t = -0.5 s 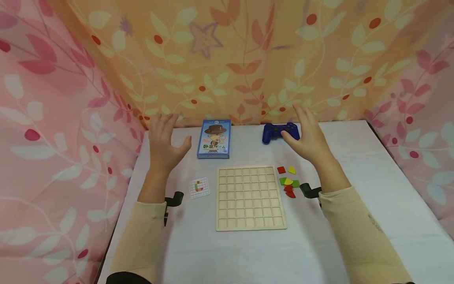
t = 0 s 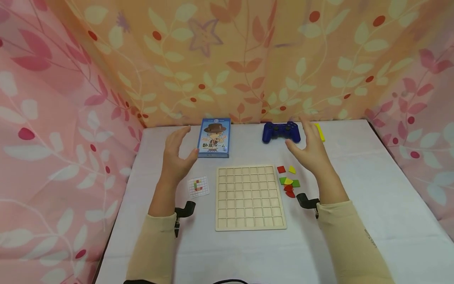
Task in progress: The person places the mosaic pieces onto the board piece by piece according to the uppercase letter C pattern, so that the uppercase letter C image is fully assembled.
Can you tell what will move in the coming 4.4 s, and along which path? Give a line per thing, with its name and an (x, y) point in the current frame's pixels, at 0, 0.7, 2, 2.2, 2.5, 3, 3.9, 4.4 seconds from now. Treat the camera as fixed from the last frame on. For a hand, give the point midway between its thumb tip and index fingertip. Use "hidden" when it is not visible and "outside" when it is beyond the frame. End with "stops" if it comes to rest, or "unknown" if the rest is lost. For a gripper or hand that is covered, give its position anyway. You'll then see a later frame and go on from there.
left hand: (192, 138) (205, 161) (214, 194) (214, 195) (215, 195) stops
right hand: (294, 128) (298, 144) (294, 160) (293, 161) (293, 163) (293, 166) (291, 169) (295, 170)

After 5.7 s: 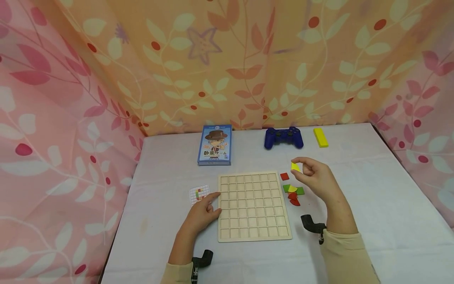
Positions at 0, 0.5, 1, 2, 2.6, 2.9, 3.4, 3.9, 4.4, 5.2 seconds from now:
yellow quarter-circle mosaic piece: (295, 167) (284, 165) (272, 167) (259, 179) (256, 184) stops
right hand: (292, 168) (281, 165) (269, 168) (255, 179) (253, 185) (253, 186) (253, 187) (252, 187) (258, 181) (280, 169)

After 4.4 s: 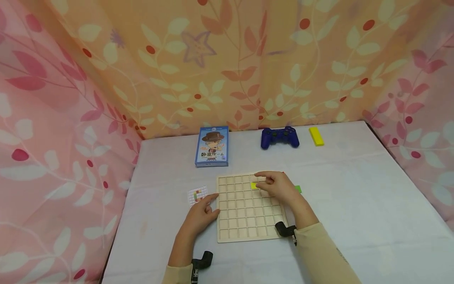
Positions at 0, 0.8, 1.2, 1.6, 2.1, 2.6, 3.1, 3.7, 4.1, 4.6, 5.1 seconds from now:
red square mosaic piece: (281, 176) (281, 176) (281, 176) (281, 176) (281, 175) (282, 171) (279, 163) (269, 159) (253, 165) (245, 170) (243, 180)
right hand: (255, 181) (276, 169) (281, 168) (283, 172) (282, 176) (282, 171) (279, 164) (270, 162) (254, 168) (245, 172) (243, 181)

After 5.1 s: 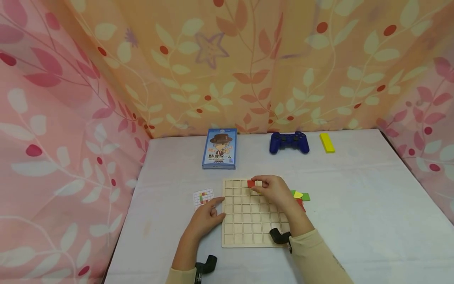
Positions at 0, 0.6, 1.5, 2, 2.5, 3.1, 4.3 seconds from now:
right hand: (250, 185) (253, 191) (253, 190) (253, 191) (254, 187) (265, 177) (295, 189)

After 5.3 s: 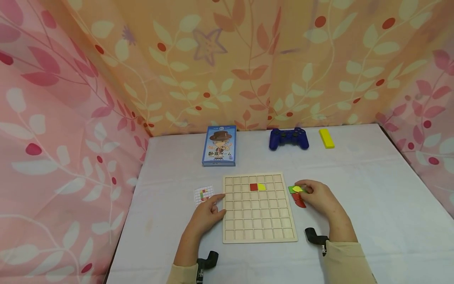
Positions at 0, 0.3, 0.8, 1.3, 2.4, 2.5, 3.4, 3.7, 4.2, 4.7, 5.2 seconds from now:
yellow quarter-circle mosaic piece: (297, 189) (298, 187) (299, 188) (299, 187) (297, 186) (297, 186) (290, 171) (284, 166) (272, 162) (258, 163) (246, 170)
right hand: (298, 190) (297, 190) (300, 190) (300, 189) (299, 187) (299, 187) (292, 173) (286, 167) (274, 163) (259, 164) (247, 171)

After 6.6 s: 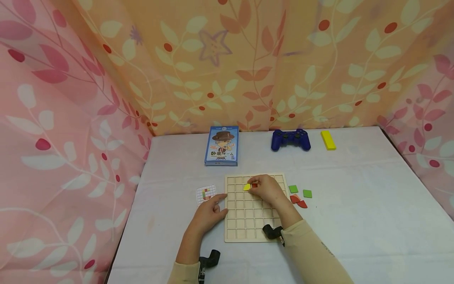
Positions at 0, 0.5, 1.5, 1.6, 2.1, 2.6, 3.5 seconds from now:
right hand: (248, 188) (248, 188) (254, 177) (257, 175) (272, 167) (289, 167) (316, 180)

